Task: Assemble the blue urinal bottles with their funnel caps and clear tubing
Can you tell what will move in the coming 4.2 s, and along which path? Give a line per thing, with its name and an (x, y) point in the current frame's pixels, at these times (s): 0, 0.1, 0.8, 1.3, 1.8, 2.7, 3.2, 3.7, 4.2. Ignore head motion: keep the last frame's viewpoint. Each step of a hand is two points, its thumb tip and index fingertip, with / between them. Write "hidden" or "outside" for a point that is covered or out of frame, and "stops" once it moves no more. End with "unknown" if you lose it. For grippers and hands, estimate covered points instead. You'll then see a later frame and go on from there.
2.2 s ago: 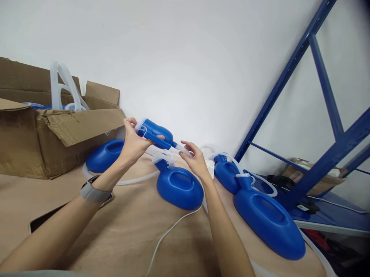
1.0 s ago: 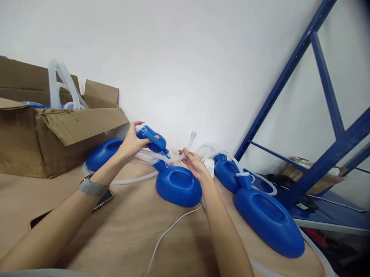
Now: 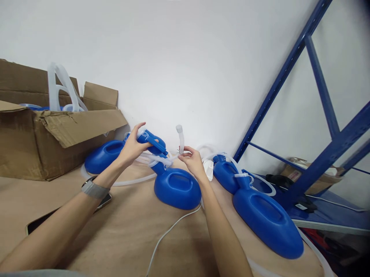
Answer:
blue funnel with handle and white cap: (152, 140) (152, 139) (148, 125) (155, 133) (154, 142) (177, 150) (153, 129) (159, 134) (160, 135)
clear plastic tube: (133, 182) (133, 181) (132, 181) (132, 182) (134, 182) (141, 180) (134, 181) stops
right hand: (178, 156)/(178, 149) (179, 154)/(178, 148) (176, 156)/(174, 151) (178, 148)/(175, 143) (185, 146)/(178, 148) (200, 137)/(196, 152) (206, 134)/(193, 142) (190, 139)/(178, 139) (190, 139)/(182, 136)

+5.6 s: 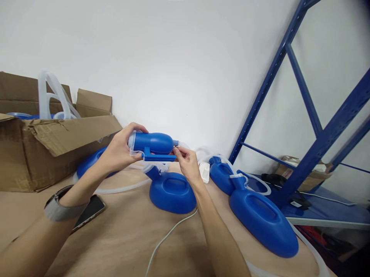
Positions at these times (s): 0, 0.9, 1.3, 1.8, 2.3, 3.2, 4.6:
blue funnel with handle and white cap: (153, 144) (151, 145) (149, 139) (152, 142) (150, 143) (149, 141) (174, 167)
clear plastic tube: (128, 188) (124, 188) (123, 188) (125, 188) (126, 188) (128, 188) (111, 190)
blue urinal bottle: (172, 193) (172, 193) (172, 193) (172, 193) (172, 193) (172, 193) (175, 201)
left hand: (139, 151)/(145, 134) (138, 152)/(142, 137) (139, 146)/(139, 130) (140, 150)/(143, 132) (137, 150)/(142, 134) (136, 149)/(141, 132) (168, 176)/(180, 175)
right hand: (173, 146)/(169, 153) (171, 150)/(166, 159) (172, 144)/(165, 145) (177, 146)/(174, 155) (172, 146)/(170, 156) (165, 149)/(161, 149) (176, 188)/(179, 184)

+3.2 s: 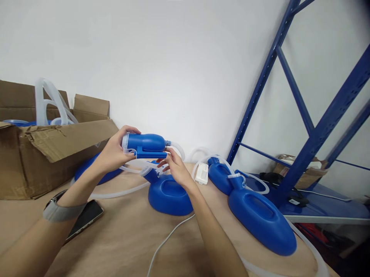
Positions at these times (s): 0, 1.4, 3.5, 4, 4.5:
blue funnel with handle and white cap: (146, 144) (171, 169) (148, 157) (129, 147) (133, 151)
clear plastic tube: (126, 192) (107, 195) (97, 184) (53, 190) (79, 197)
blue urinal bottle: (170, 195) (173, 204) (150, 184) (126, 175) (129, 179)
left hand: (133, 153)/(138, 136) (166, 178)/(178, 177) (118, 172)/(125, 162) (131, 154)/(127, 142) (139, 170)/(143, 161)
right hand: (162, 152)/(159, 152) (174, 190)/(178, 186) (153, 165)/(155, 160) (135, 164)/(140, 152) unknown

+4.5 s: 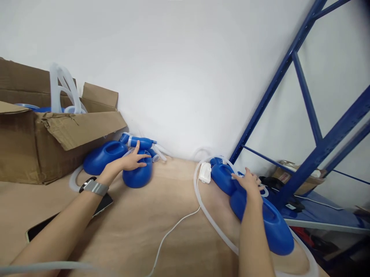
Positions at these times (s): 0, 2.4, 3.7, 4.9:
blue urinal bottle: (138, 172) (147, 179) stops
clear plastic tube: (225, 239) (159, 267) (163, 269) (158, 273)
white plastic ring: hidden (155, 169) (161, 167) (168, 167)
left hand: (147, 163)/(149, 155) (77, 112)/(83, 107) (161, 159)/(163, 157) (171, 172)/(158, 170)

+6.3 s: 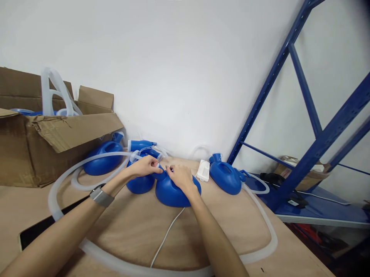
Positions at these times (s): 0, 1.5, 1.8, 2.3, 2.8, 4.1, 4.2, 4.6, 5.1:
clear plastic tube: (150, 272) (153, 268) (194, 266) (204, 264) (201, 266) (110, 265) (112, 265) (116, 267) (116, 267)
blue funnel with handle: (242, 176) (245, 175) (268, 146) (189, 153) (181, 147) (175, 160) (176, 162) (176, 164) (190, 160)
white plastic ring: (160, 166) (145, 199) (141, 221) stops
translucent cap with strap: hidden hidden hidden (172, 157) (165, 145) (165, 155) (164, 155) (154, 155) (150, 176)
white plastic ring: hidden hidden hidden hidden (167, 146) (164, 157) (164, 159) (161, 162) (177, 158)
left hand: (167, 171)/(151, 166) (149, 190)/(156, 190) (169, 178)/(175, 170) (177, 143)/(174, 136) (172, 145)/(169, 134) (169, 147)/(168, 153) (168, 143)/(166, 151) (160, 144)/(155, 146) unknown
right hand: (166, 166)/(170, 171) (255, 179)/(256, 183) (288, 153)/(287, 155) (245, 149)/(242, 148) (222, 160)/(218, 155) (166, 167)/(178, 161) (168, 166)/(181, 161) (169, 167)/(181, 161) (183, 165)/(194, 158)

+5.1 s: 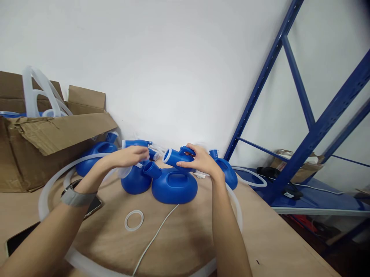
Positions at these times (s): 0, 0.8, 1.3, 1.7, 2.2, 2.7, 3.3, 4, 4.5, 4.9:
clear plastic tube: (101, 272) (103, 273) (104, 273) (144, 268) (138, 274) (133, 274) (102, 271) (100, 271) (94, 268) (89, 268)
blue funnel with handle: (179, 158) (178, 157) (175, 161) (180, 160) (186, 157) (179, 159) (165, 154) (157, 143) stops
translucent cap with strap: (140, 175) (135, 209) stops
white plastic ring: (168, 156) (164, 154) (161, 158) (151, 153) (143, 198) (153, 214) stops
right hand: (176, 162)/(188, 156) (171, 162)/(184, 156) (168, 171)/(176, 162) (177, 169)/(180, 158) (184, 161)/(193, 156) (174, 165)/(187, 159) (173, 154)/(176, 143) (176, 147)/(174, 153) (179, 145)/(173, 148) (178, 143)/(174, 145)

